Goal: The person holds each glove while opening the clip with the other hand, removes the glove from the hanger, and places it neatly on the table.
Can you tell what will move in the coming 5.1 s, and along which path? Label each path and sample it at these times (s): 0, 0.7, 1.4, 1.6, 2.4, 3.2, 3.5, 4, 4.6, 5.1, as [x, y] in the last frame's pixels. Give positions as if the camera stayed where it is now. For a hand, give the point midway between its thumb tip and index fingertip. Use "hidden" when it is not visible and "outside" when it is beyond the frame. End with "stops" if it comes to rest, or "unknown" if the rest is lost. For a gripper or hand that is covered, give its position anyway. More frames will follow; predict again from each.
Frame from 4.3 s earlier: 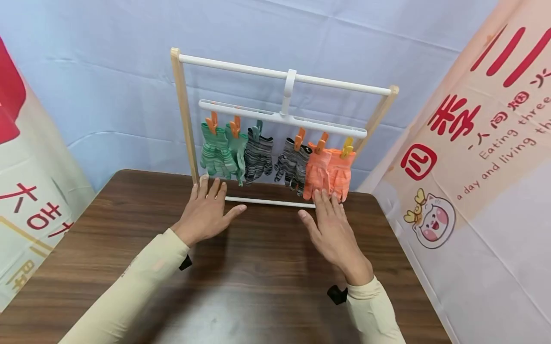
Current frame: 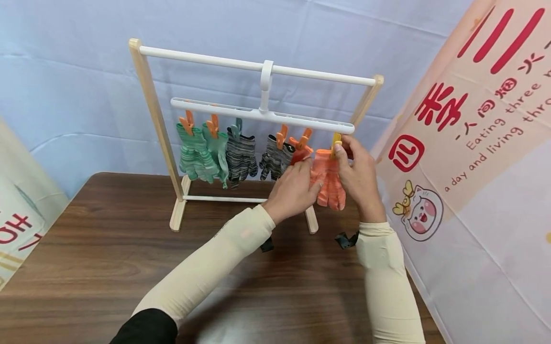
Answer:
orange knit glove: [328, 179] [327, 181] [322, 187] [320, 188] [299, 198] [271, 201] [267, 200] [264, 201] [260, 203] [253, 205]
left hand: [322, 169] [325, 166] [319, 169] [317, 170] [300, 179] [272, 181] [268, 180] [264, 181] [260, 181] [253, 185]

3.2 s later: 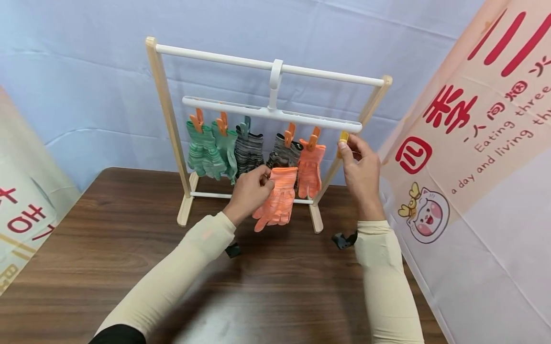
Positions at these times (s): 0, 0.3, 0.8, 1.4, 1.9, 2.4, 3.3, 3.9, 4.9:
orange knit glove: [278, 198] [275, 196] [272, 197] [268, 199] [261, 201] [257, 204] [249, 209] [244, 213] [236, 222]
left hand: [279, 178] [276, 177] [272, 178] [268, 178] [261, 181] [257, 185] [250, 190] [245, 193] [237, 200]

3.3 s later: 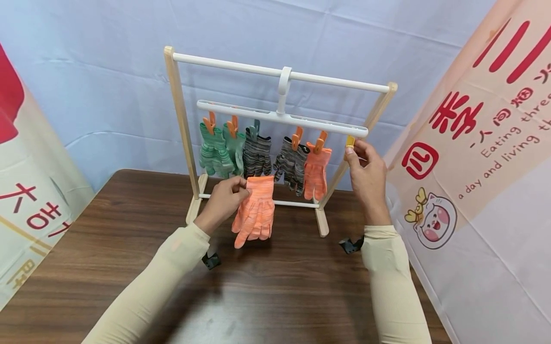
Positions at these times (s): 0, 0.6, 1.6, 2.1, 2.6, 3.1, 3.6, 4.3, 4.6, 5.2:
orange knit glove: [256, 209] [251, 213] [243, 223] [238, 226] [234, 227] [230, 230] [228, 232] [223, 236] [220, 238] [218, 241]
left hand: [257, 190] [252, 193] [244, 201] [241, 203] [238, 205] [234, 208] [230, 209] [224, 212] [221, 213] [218, 217]

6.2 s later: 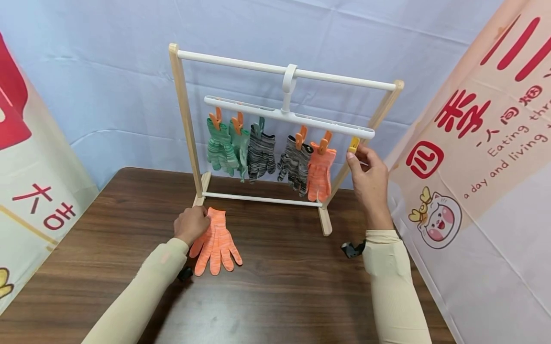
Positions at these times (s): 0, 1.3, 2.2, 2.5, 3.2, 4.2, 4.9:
orange knit glove: [215, 241] [214, 241] [205, 231] stops
left hand: [212, 220] [209, 223] [265, 198] [291, 196] [320, 181] [325, 174] [320, 172]
right hand: [357, 150] [354, 152] [351, 155] [350, 157] [346, 159] [335, 146] [331, 141]

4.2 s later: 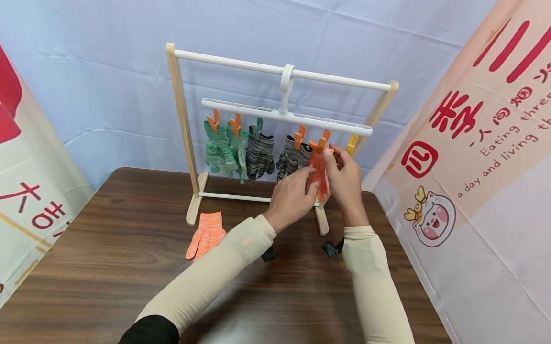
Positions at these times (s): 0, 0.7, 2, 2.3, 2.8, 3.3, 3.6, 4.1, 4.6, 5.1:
orange knit glove: [319, 173] [317, 175] [316, 180] [316, 181] [315, 182] [310, 187] [303, 194] [292, 203] [280, 212] [271, 221]
left hand: [323, 175] [319, 173] [316, 165] [315, 166] [315, 168] [312, 172] [306, 178] [295, 188] [282, 196] [273, 204]

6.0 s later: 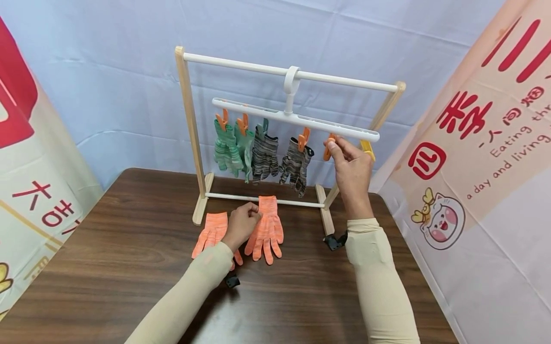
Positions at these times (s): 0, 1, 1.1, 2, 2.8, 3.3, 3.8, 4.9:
orange knit glove: [266, 229] [262, 236] [262, 236] [261, 239] [261, 240] [263, 244] stops
left hand: [268, 212] [260, 219] [259, 220] [254, 224] [255, 227] [262, 211] [288, 167] [298, 154]

